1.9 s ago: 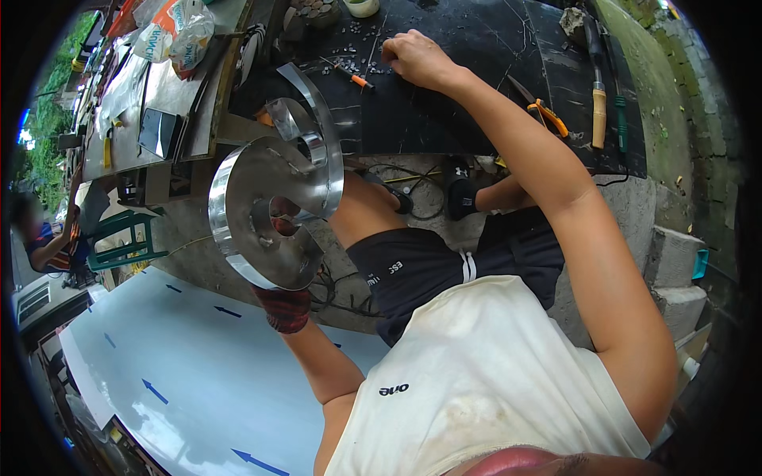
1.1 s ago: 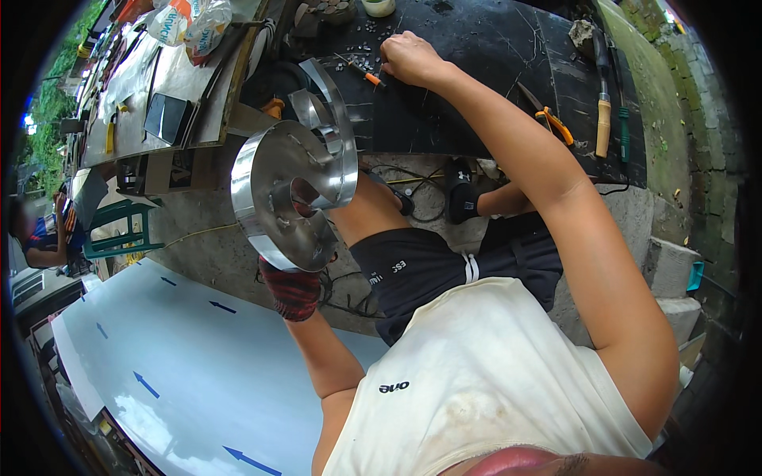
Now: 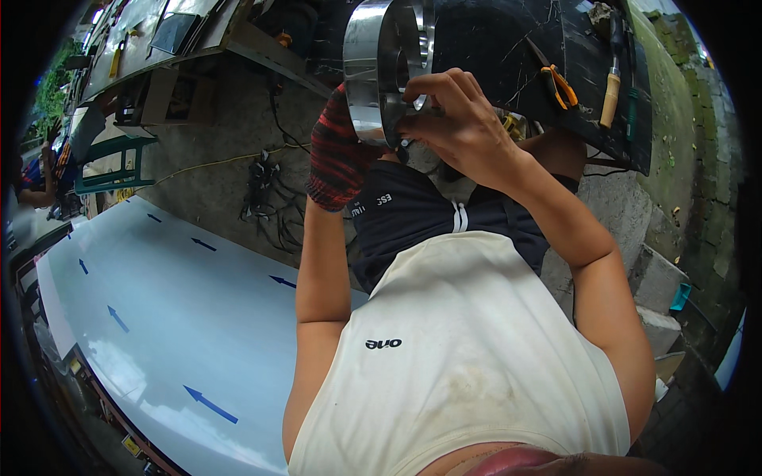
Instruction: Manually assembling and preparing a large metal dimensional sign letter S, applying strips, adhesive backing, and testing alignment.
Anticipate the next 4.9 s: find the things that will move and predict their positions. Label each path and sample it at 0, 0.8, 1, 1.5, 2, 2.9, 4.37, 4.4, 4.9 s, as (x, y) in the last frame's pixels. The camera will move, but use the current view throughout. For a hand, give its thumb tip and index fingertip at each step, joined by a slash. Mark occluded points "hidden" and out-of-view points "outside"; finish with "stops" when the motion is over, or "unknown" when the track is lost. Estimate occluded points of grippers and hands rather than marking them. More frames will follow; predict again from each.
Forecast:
metal letter S: (386, 65) (379, 61) (376, 62) (365, 63) (363, 52) (373, 58) (381, 60) (380, 61) (371, 63)
thin flux brush: hidden outside outside outside outside (465, 100) outside outside outside
left hand: (397, 143)/(367, 83) (369, 118)/(371, 96) (348, 101)/(375, 99) (326, 108)/(345, 98) (371, 127)/(338, 74) (384, 133)/(349, 73) (385, 124)/(360, 87) (384, 126)/(359, 88) (370, 127)/(348, 87)
right hand: (414, 134)/(402, 127) outside outside outside (545, 2)/(541, 1) (487, 113)/(480, 100) outside outside outside

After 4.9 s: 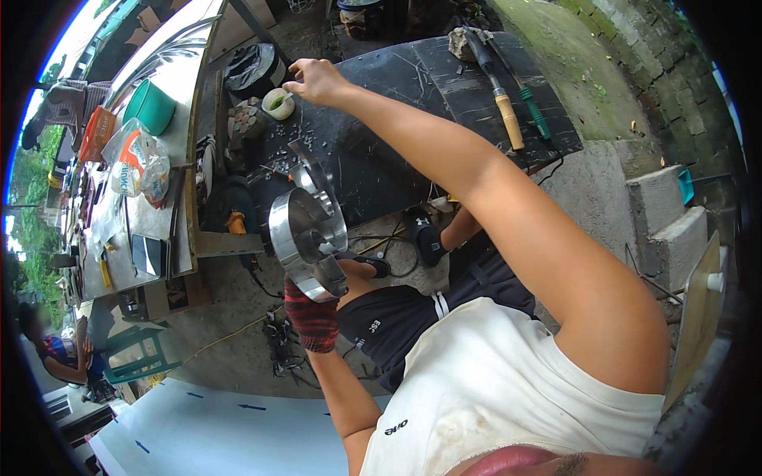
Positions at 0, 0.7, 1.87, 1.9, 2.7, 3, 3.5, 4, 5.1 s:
metal letter S: (308, 228) (302, 218) (313, 207) (314, 208) (319, 216) (321, 217) (321, 216) (322, 214) (313, 211)
wooden-handled soldering iron: (497, 88) (493, 87) (462, 192) (457, 194) (434, 194) (432, 194) (421, 196) (418, 196) (404, 205)
left hand: (335, 281)/(303, 256) (315, 267)/(296, 244) (344, 268)/(297, 225) (345, 267)/(298, 224) (347, 270)/(305, 223) (346, 269)/(305, 223) (348, 269)/(305, 224) (346, 268)/(305, 224) (341, 270)/(304, 229)
right hand: (286, 86)/(294, 72) (503, 118)/(517, 103) (539, 186)/(504, 161) (534, 187)/(498, 162) (513, 180)/(467, 161) (508, 179)/(463, 159) (506, 177)/(460, 156) (506, 188)/(463, 166) (525, 185)/(490, 159)

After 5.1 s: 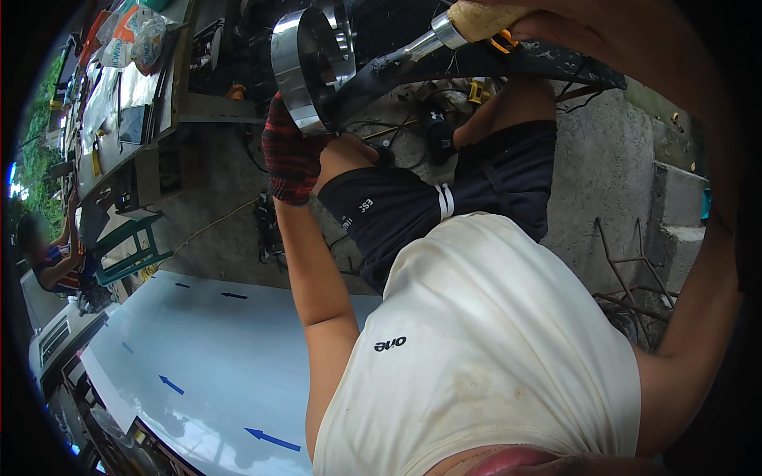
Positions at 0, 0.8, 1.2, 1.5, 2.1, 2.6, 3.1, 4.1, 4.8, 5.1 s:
wooden-handled soldering iron: (417, 50) (412, 55) (415, 54) (415, 56) outside outside outside outside stops
left hand: (334, 133)/(299, 83) (333, 132)/(299, 83) (335, 134)/(299, 85) (333, 135)/(300, 85) (332, 128)/(296, 90) (317, 123)/(294, 92) (328, 128)/(299, 91) (334, 133)/(299, 87) (322, 145)/(296, 105) (318, 148)/(295, 109)
right hand: (569, 51)/(528, 8) (561, 42)/(522, 4) (558, 41)/(523, 4) (559, 41)/(525, 6) (629, 20)/outside (581, 29)/(589, 22) (538, 13)/(550, 7) (519, 12)/outside (421, 51)/(415, 45) (393, 66)/(385, 70)

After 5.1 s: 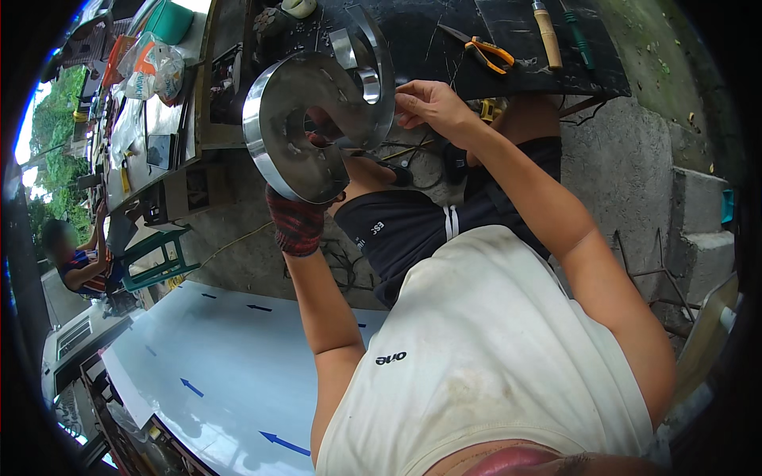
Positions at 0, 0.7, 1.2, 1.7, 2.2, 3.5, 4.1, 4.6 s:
metal letter S: (321, 113) (322, 111) (377, 105) (431, 116) (432, 109) (425, 97) stops
left hand: (327, 178)/(305, 142) (340, 177)/(313, 142) (340, 167)/(334, 152) (406, 170)/(405, 155) (431, 167)/(435, 159) (354, 77)/(344, 59) (358, 80)/(354, 64) (358, 71)/(355, 64)
right hand: (394, 96)/(390, 98) (396, 87)/(400, 84) (451, 63)/(455, 60) (465, 45)/(460, 35) (422, 44)/(410, 36) (388, 36)/(384, 32) (403, 42)/(405, 33) (398, 42)/(398, 34)

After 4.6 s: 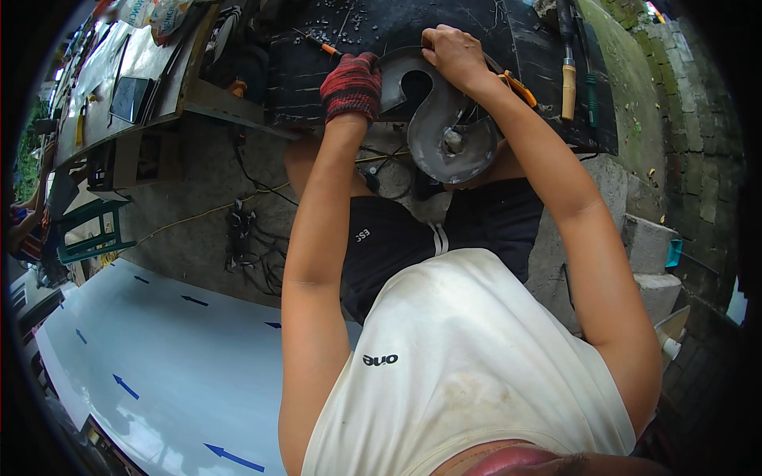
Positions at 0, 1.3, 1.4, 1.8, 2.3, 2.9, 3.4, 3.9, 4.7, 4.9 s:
metal letter S: (438, 113) (440, 116) (439, 115) (423, 107) (425, 100) (426, 99) (433, 102) (435, 102) (455, 82) (443, 80)
left hand: (376, 66)/(373, 58) (373, 79)/(368, 67) (372, 79)/(366, 68) (352, 97)/(346, 88) (354, 109)/(349, 87) (360, 130)/(361, 111) (369, 121)/(369, 103) (374, 118)/(392, 107) (414, 62)/(402, 32) (398, 57)/(381, 27)
right hand: (425, 50)/(428, 42) (454, 74)/(461, 63) (454, 75)/(459, 67) (433, 56)/(430, 50) (424, 52)/(423, 47) (421, 52)/(421, 47) (425, 51)/(424, 46) (413, 50)/(405, 44) (530, 48)/(525, 37) (516, 86)/(521, 70)

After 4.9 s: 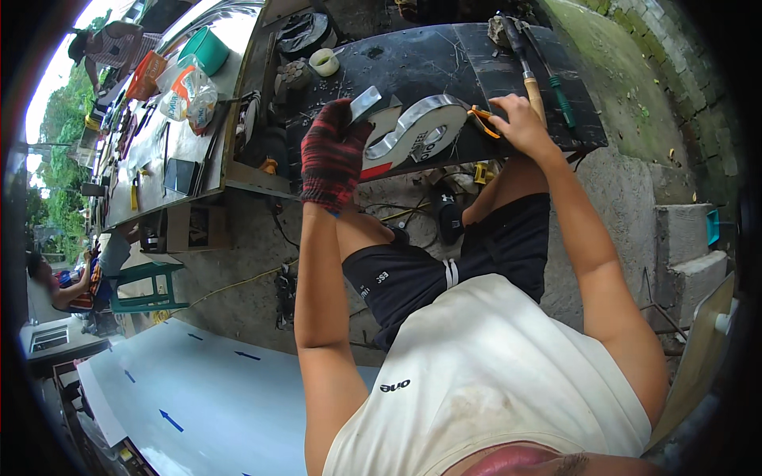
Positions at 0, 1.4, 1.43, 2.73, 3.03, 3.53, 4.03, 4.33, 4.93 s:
metal letter S: (411, 133) (415, 128) (414, 128) (411, 129) (412, 127) (409, 126) (402, 125) (399, 121) (407, 117)
orange-handled pliers: (479, 117) (447, 192) (448, 190) (435, 177) (437, 178) (440, 177) (469, 143) (454, 160) (482, 157)
left hand: (371, 125)/(353, 104) (391, 164)/(379, 156) (392, 165)/(379, 156) (386, 163)/(388, 153) (384, 166)/(387, 155) (382, 171)/(385, 159) (386, 162)/(386, 149) (400, 160)/(400, 151) (457, 156)/(447, 132)
right hand: (491, 116)/(492, 100) (454, 217)/(462, 203) (453, 214)/(463, 201) (445, 202)/(453, 186) (447, 201)/(454, 187) (448, 199)/(455, 190) (466, 163)/(472, 150) (442, 187)/(448, 169) (462, 191)/(469, 168)

